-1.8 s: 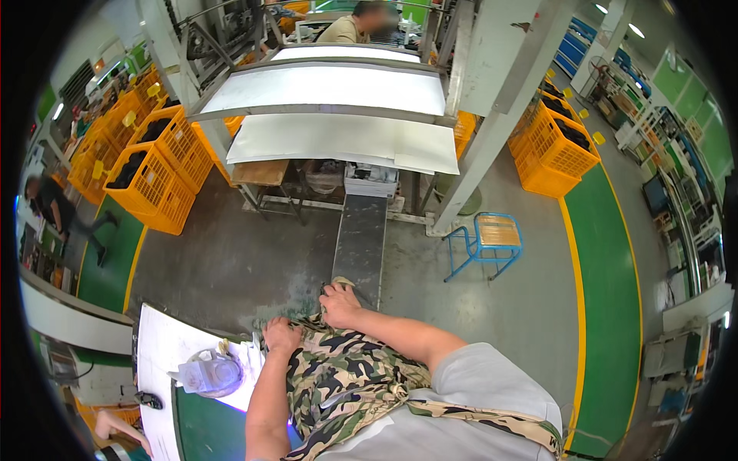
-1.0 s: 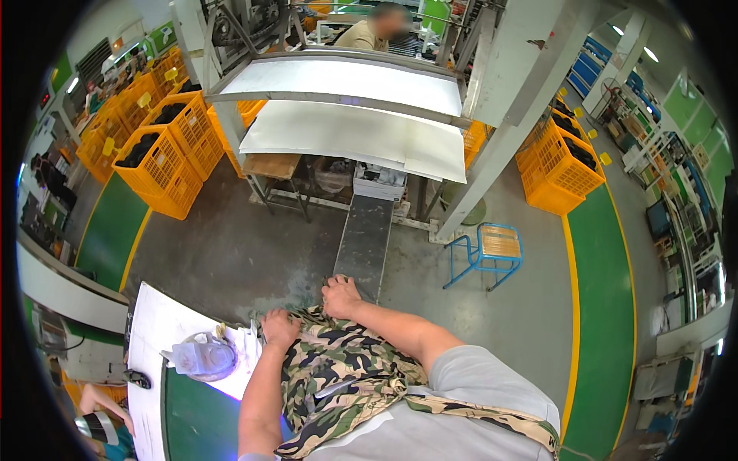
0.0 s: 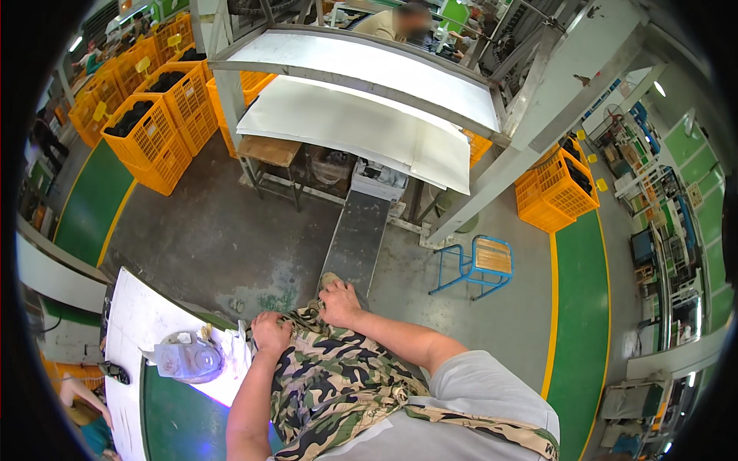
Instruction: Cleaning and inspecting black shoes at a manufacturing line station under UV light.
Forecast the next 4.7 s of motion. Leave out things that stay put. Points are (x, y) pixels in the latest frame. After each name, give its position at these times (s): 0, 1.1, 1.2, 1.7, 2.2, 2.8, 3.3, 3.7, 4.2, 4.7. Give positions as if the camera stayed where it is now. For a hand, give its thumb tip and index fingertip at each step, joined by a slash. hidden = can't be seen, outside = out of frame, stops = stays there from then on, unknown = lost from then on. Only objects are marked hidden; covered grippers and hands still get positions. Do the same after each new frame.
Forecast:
right hand: (326, 310)/(325, 298) (326, 309)/(327, 297) (325, 309)/(327, 297) (326, 307)/(327, 296) (326, 306)/(326, 295) (315, 327)/(319, 325) outside outside outside (322, 311)/(325, 308)

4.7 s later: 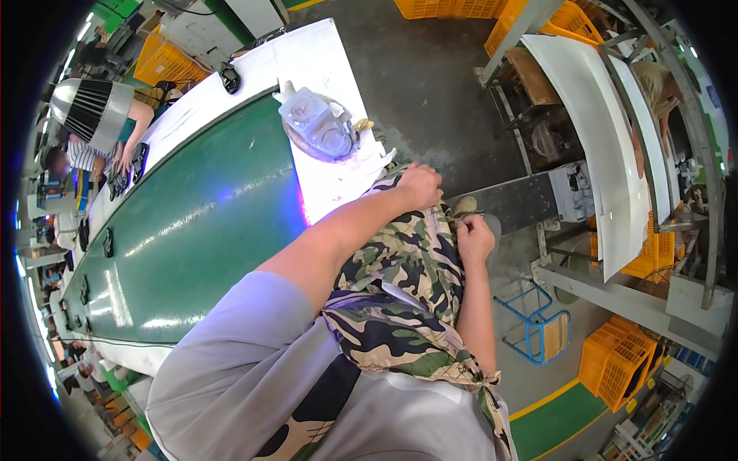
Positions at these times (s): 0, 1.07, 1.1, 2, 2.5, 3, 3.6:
left hand: (439, 192)/(434, 186) (417, 226)/(424, 200) stops

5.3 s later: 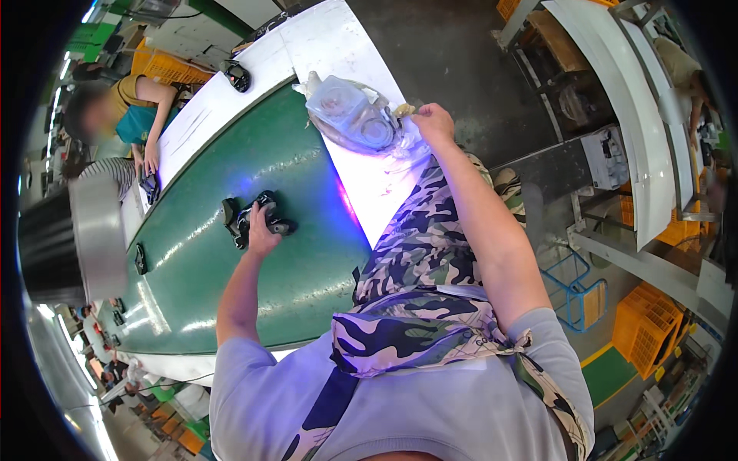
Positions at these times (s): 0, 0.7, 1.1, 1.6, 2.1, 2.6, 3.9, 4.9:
small cleaning brush with white cloth tip: (405, 112) (399, 111) (381, 123) (370, 131) (393, 124) (382, 128) (334, 151) (342, 172)
glossy black shoe: (272, 214) (280, 212) (294, 211) (308, 220) (302, 214) (286, 242) (297, 264) (297, 245)
left hand: (277, 234)/(268, 207) (278, 217)/(284, 203) (307, 214)/(284, 200) (323, 230)/(297, 217) (314, 208)/(313, 207) (327, 189)/(305, 167) (305, 196)/(305, 185) (311, 197)/(310, 165)
right hand: (411, 116)/(418, 114) (398, 114)/(407, 114) (385, 124)/(387, 123) (382, 133)/(379, 132) (395, 121)/(400, 121) (386, 126)/(402, 124) (338, 141)/(350, 130) (347, 157)/(362, 147)

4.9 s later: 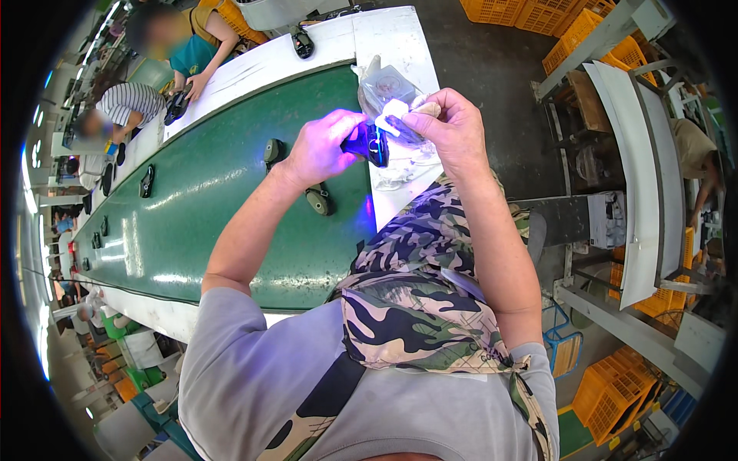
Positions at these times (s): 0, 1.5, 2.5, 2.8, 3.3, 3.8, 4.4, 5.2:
small cleaning brush with white cloth tip: (409, 114) (405, 129) (402, 164) (406, 169) (413, 169) (459, 156) (513, 182) (524, 182)
glossy black shoe: (366, 142) (360, 168) (360, 167) (364, 169) (370, 176) (375, 158) (540, 134) (674, 154)
left hand: (354, 150)/(366, 120) (362, 162)/(372, 157) (353, 146)/(368, 153) (356, 147)/(374, 152) (355, 157)/(380, 161) (351, 145)/(388, 149) (532, 109)/(539, 116) (674, 162)/(670, 140)
right hand: (407, 115)/(420, 113) (402, 135)/(418, 133) (398, 169)/(410, 159) (407, 174)/(421, 167) (417, 180)/(433, 175) (456, 164)/(470, 163) (510, 181)/(515, 184) (521, 184)/(524, 186)

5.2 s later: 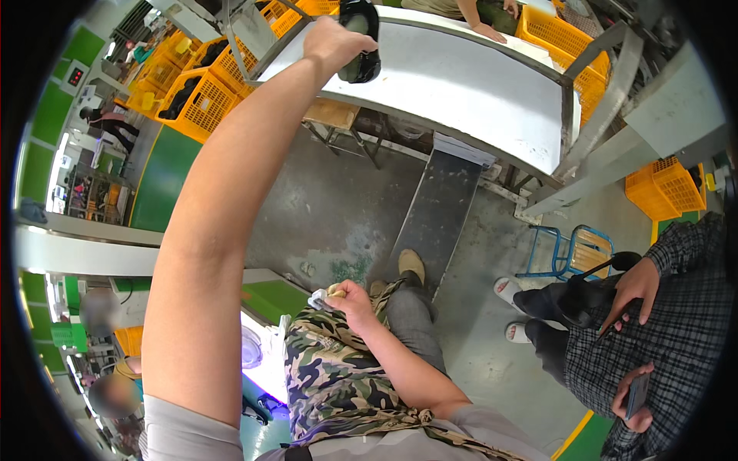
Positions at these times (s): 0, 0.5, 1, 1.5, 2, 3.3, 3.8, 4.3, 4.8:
small cleaning brush with white cloth tip: (327, 295) (336, 295) (315, 302) (270, 352) (207, 391) (208, 421) (206, 417) (203, 415) (210, 414)
glossy black shoe: (359, 41) (317, 104) stops
glossy black shoe: (274, 407) (274, 407) (274, 407) (268, 413) (223, 440) (218, 445) (227, 433) (236, 441) (238, 447)
left hand: (368, 46)/(342, 41) (355, 194)/(341, 161) (285, 408)/(286, 417) (270, 414)/(268, 403) (225, 428)/(208, 430) (222, 431)/(203, 433) (242, 432)/(220, 422) (259, 452)/(240, 429) (254, 454)/(247, 428)
right hand: (326, 300)/(332, 295) (336, 299)/(343, 294) (319, 299)/(319, 296) (270, 353)/(272, 347) (210, 393)/(208, 388) (210, 424)/(207, 417) (208, 419)/(205, 413) (203, 417)/(202, 410) (213, 417)/(210, 411)

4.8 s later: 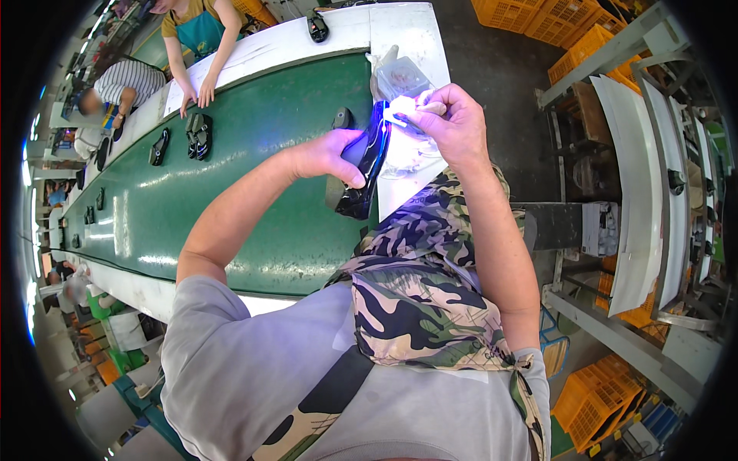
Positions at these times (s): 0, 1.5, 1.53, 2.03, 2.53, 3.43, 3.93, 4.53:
small cleaning brush with white cloth tip: (414, 108) (413, 153) (413, 152) (452, 145) (526, 187) (528, 194) (530, 196) (529, 187)
glossy black shoe: (364, 161) (367, 158) (367, 157) (376, 144) (558, 120) (706, 245) hidden hidden
glossy black shoe: (343, 120) (343, 120) (343, 120) (343, 120) (343, 120) (343, 120) (343, 120) (344, 142)
left hand: (360, 187)/(377, 159) (359, 136)/(372, 142) (358, 136)/(372, 142) (360, 122)/(389, 134) (547, 102)/(548, 99) (665, 247)/(679, 230) (350, 133)/(328, 121) (338, 126)/(328, 115)
right hand: (411, 113)/(425, 108) (413, 160)/(429, 154) (414, 161)/(430, 154) (439, 152)/(455, 150) (522, 186)/(528, 193) (526, 195)/(530, 200) (536, 199)/(537, 199) (535, 188)/(538, 189)

